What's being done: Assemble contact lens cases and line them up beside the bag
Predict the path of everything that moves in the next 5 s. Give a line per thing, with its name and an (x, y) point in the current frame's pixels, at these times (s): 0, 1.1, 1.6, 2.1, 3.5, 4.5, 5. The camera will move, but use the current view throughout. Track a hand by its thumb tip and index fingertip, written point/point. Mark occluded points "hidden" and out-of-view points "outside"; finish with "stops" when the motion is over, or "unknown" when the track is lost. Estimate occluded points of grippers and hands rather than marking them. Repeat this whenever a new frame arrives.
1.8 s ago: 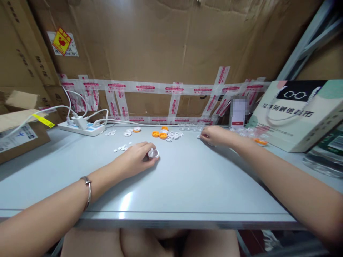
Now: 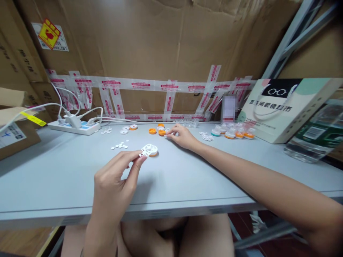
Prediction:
white lens holder stem: (146, 151) (148, 158) (149, 157) (152, 160) (150, 155) stops
white perforated lens basket cover: (168, 135) (153, 154) (153, 154) (156, 157) (153, 153) hidden hidden
right hand: (167, 136)/(167, 137) (151, 162)/(148, 152) (151, 161)/(148, 152) (153, 167)/(155, 155) (153, 153)/(150, 155) (175, 134)/(173, 135) (177, 130)/(178, 130)

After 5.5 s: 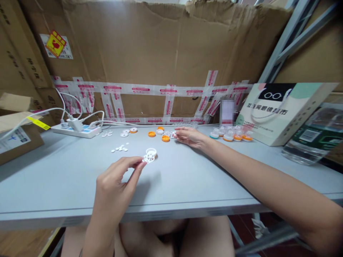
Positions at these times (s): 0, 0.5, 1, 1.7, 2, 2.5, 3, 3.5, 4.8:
white and orange lens case lid: (152, 152) (152, 152) (152, 152) (152, 152) (152, 152) (151, 152) (151, 153) (153, 161) (153, 162)
white lens holder stem: (148, 158) (149, 158) (147, 159) (151, 161) (150, 158) (146, 161) (136, 155) (139, 154) (133, 173)
white perforated lens basket cover: (174, 135) (152, 150) (150, 156) (154, 159) (152, 155) (149, 158) hidden hidden hidden
left hand: (142, 163)/(144, 163) (143, 164)/(145, 163) (142, 165)/(144, 165) (144, 166)/(146, 167) (144, 165)/(145, 165) (148, 165)/(151, 155) (138, 160)/(136, 138) (140, 160)/(140, 147) (136, 172)/(138, 166)
right hand: (174, 133)/(176, 130) (155, 151)/(152, 144) (150, 163)/(147, 153) (152, 167)/(153, 152) (151, 163)/(151, 153) (147, 165)/(151, 154) (148, 162)/(150, 148) (150, 172)/(150, 161) (150, 168)/(148, 161)

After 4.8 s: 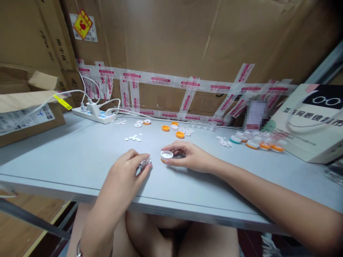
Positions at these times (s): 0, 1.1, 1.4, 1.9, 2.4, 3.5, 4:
left hand: (148, 162)/(151, 157) (164, 172)/(162, 160) (165, 170)/(161, 158) (165, 169)/(160, 159) (165, 169)/(161, 158) (163, 171)/(161, 158) (161, 171)/(163, 161)
right hand: (164, 162)/(160, 153) (166, 170)/(160, 149) (167, 162)/(159, 148) (169, 156)/(160, 148) (169, 159)/(161, 148) (168, 165)/(159, 150) (166, 171)/(161, 155)

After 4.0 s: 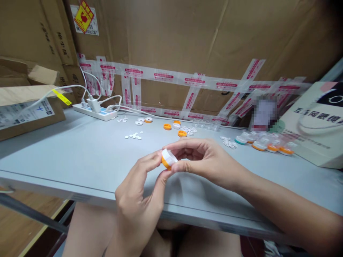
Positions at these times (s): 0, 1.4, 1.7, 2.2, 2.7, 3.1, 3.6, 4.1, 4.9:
white and orange lens case lid: (169, 159) (170, 159) (170, 160) (170, 160) (172, 160) (172, 154) (171, 158) (167, 158) (161, 159)
white lens holder stem: hidden (155, 152) (163, 154) (165, 155) (169, 157) (171, 145) (172, 144) (172, 144) (162, 144)
left hand: (162, 171)/(164, 161) (157, 156)/(158, 144) (163, 158)/(164, 149) (161, 158)/(165, 151) (161, 159)/(168, 157) (163, 155)/(170, 138) (162, 160)/(171, 153) (163, 164)/(161, 145) (162, 165)/(154, 149)
right hand: (168, 172)/(162, 155) (169, 169)/(162, 157) (168, 174)/(158, 159) (164, 176)/(163, 153) (166, 178)/(168, 147) (168, 175)/(170, 144) (176, 163)/(171, 149) (171, 171)/(171, 148) (218, 111)/(215, 109)

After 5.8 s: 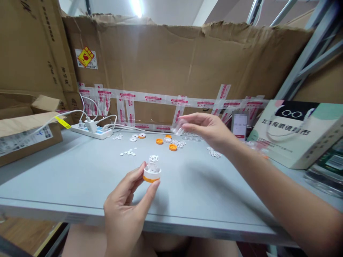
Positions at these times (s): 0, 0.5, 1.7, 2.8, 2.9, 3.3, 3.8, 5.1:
white and orange lens case lid: (152, 175) (151, 175) (151, 177) (143, 173) (146, 171) (160, 166) (161, 169) (161, 170)
white lens holder stem: (153, 161) (153, 162) (153, 164) (146, 161) (149, 160) (161, 155) stops
clear plastic lens case cup: (178, 128) (154, 157) (154, 162) (147, 159) (150, 158) (163, 153) stops
left hand: (154, 182)/(147, 166) (153, 182)/(146, 164) (153, 183)/(147, 166) (151, 173)/(141, 157) (152, 170)/(140, 155) (158, 161)/(156, 160) (158, 163)/(157, 160) (155, 160)/(159, 160)
right hand: (183, 125)/(181, 119) (156, 160)/(151, 150) (152, 171)/(154, 159) (150, 163)/(148, 153) (150, 164)/(150, 154) (160, 155)/(161, 148) (163, 157)/(163, 150) (167, 155)/(164, 151)

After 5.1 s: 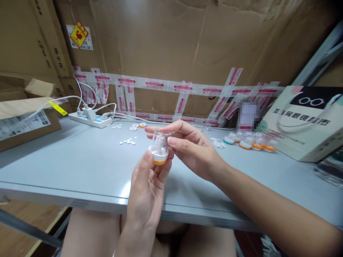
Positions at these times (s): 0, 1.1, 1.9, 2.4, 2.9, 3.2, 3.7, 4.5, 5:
left hand: (153, 146)/(157, 146) (154, 149)/(159, 148) (159, 152)/(152, 148) (154, 149)/(157, 147) (151, 149)/(154, 145) (149, 150)/(152, 146) (151, 152)/(157, 147) (154, 152)/(156, 146) (163, 157)/(154, 150)
right hand: (166, 140)/(163, 135) (163, 141)/(170, 136) (159, 146)/(174, 142) (165, 137)/(167, 138) (160, 146)/(157, 132) (163, 146)/(153, 132) (159, 150)/(161, 138) (163, 142)/(160, 133) (160, 150)/(164, 136)

